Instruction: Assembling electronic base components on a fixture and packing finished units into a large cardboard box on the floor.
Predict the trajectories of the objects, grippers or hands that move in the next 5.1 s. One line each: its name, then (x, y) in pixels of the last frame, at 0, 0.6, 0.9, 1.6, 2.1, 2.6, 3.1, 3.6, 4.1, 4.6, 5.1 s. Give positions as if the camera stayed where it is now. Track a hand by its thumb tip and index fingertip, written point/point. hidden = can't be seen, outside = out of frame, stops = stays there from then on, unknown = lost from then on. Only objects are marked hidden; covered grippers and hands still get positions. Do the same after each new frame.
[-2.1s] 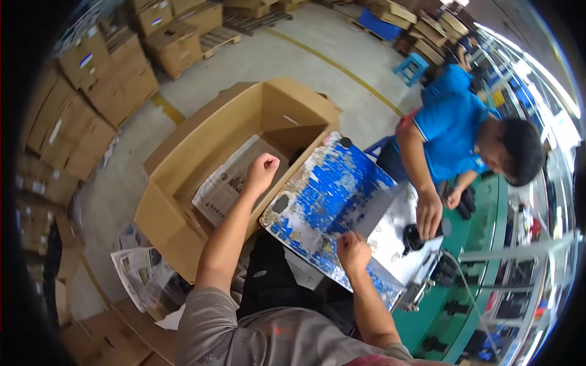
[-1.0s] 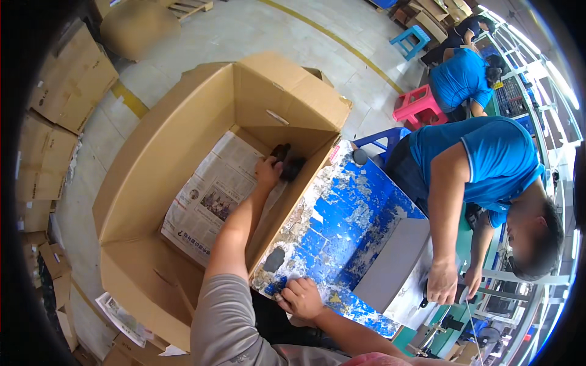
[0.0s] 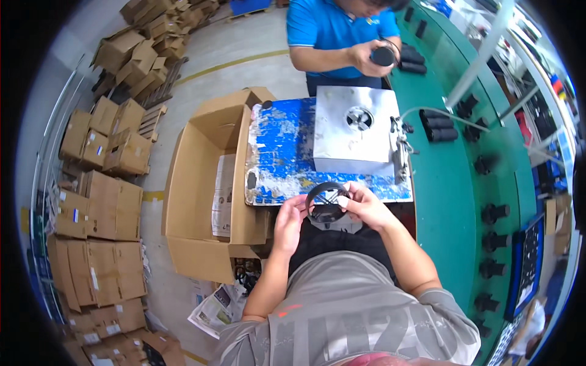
black plastic ring base with crossbars: (327, 203) (339, 190) (343, 182) (359, 117) (360, 121) (359, 120) (361, 121) (364, 122) (356, 120) (361, 120) (361, 120)
left hand: (301, 207)/(303, 194) (339, 190)/(335, 175) (343, 185)/(336, 165) (357, 120)/(351, 108) (357, 121)/(353, 108) (360, 131)/(353, 107) (359, 133)/(351, 109) (363, 133)/(362, 131) (317, 144)/(315, 128) (255, 161)/(255, 162) (266, 150)/(264, 150)
right hand: (339, 200)/(341, 198) (352, 184)/(354, 187) (348, 186)/(355, 178) (364, 121)/(375, 110) (367, 121)/(376, 111) (367, 121)/(374, 110) (417, 162)/(415, 159) (372, 117)/(374, 109) (359, 118)/(363, 111) (283, 193)/(283, 188) (285, 197)/(286, 192)

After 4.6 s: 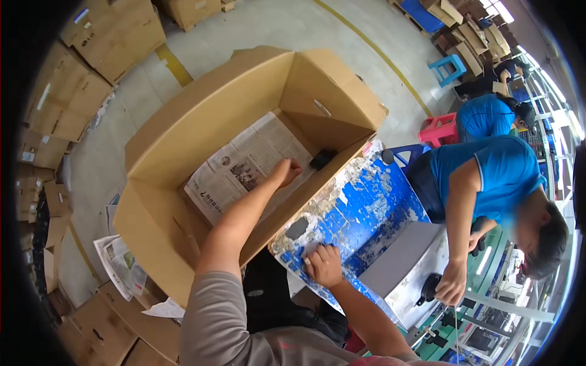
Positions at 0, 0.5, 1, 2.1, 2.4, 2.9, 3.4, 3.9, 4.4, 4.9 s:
black plastic ring base with crossbars: (320, 160) (321, 156) (339, 284) (383, 332) (419, 305) (423, 269) (423, 267) (422, 269) (422, 268) (426, 275)
black-handled fixture lever: hidden hidden hidden (419, 321) (419, 321) (419, 321) (419, 321) (408, 309) hidden hidden
left hand: (300, 171)/(298, 170) (315, 162)/(312, 157) (303, 280)/(311, 285) (372, 325)/(381, 315) (415, 299)/(427, 288) (423, 268)/(430, 256) (414, 280)/(431, 253) (413, 279)/(429, 253) (411, 280)/(416, 277) (414, 287)/(426, 287)
right hand: (307, 260)/(311, 257) (304, 265)/(310, 263) (326, 270)/(351, 256) (377, 334)/(385, 333) (422, 310)/(433, 305) (424, 273)/(435, 271) (425, 272)/(435, 270) (404, 310)/(404, 305) (423, 268)/(433, 264) (433, 273)/(438, 271)

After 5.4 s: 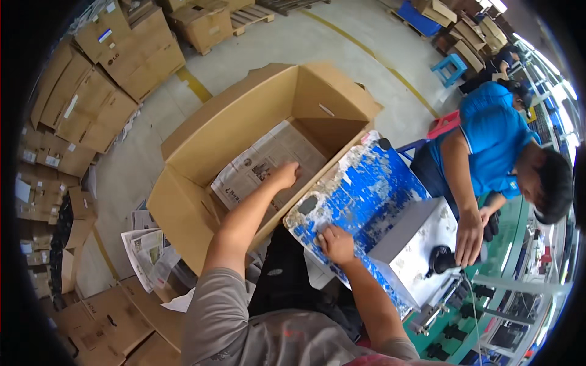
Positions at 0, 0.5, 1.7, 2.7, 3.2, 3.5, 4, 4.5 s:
black plastic ring base with crossbars: hidden (333, 153) (360, 333) (408, 320) (409, 319) (422, 305) (440, 258) (442, 258)
left hand: (299, 170)/(297, 163) (334, 168)/(333, 165) (349, 298)/(363, 256) (393, 303)/(400, 284) (389, 298)/(398, 279) (403, 286)/(414, 271) (431, 248)/(436, 237) (430, 257)/(441, 235)
right hand: (320, 237)/(326, 237) (322, 245)/(328, 243) (410, 297)/(389, 268) (404, 303)/(401, 301) (394, 305)/(400, 304) (408, 294)/(415, 289) (435, 254)/(446, 253) (434, 253)/(446, 250)

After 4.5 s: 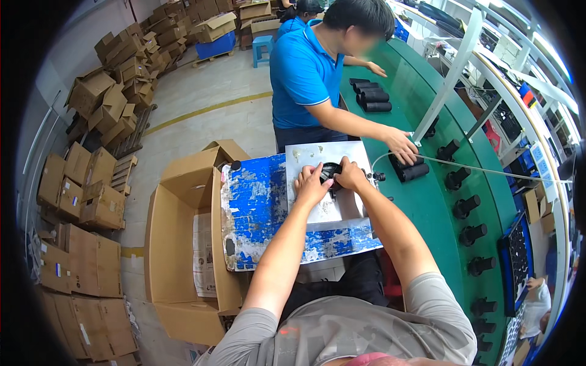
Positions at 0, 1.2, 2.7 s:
left hand: (331, 184)/(320, 164) (324, 190)/(325, 187) (321, 288)/(325, 283)
right hand: (335, 177)/(344, 163) (329, 173)/(330, 163) (550, 235)/(561, 231)

